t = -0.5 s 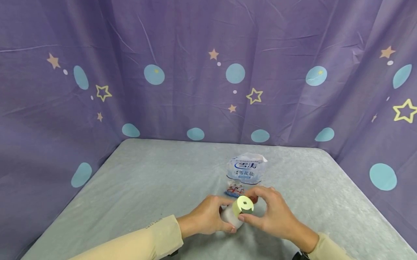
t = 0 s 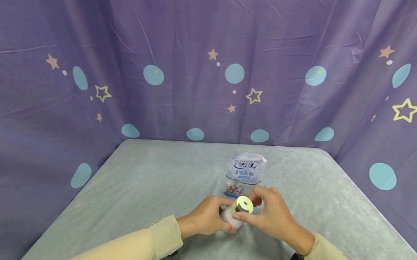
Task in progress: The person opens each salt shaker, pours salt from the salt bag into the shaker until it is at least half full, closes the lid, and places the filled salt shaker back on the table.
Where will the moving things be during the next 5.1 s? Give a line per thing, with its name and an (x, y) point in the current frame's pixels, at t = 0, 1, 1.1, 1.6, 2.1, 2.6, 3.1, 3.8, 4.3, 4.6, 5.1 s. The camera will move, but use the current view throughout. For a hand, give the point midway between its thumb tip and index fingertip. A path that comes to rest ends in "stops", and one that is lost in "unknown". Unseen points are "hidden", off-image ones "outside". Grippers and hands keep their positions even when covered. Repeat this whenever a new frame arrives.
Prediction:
right hand: (238, 212) (236, 208) (236, 208) (236, 211) (238, 211) (235, 207) (234, 208) (238, 211) (233, 205) stops

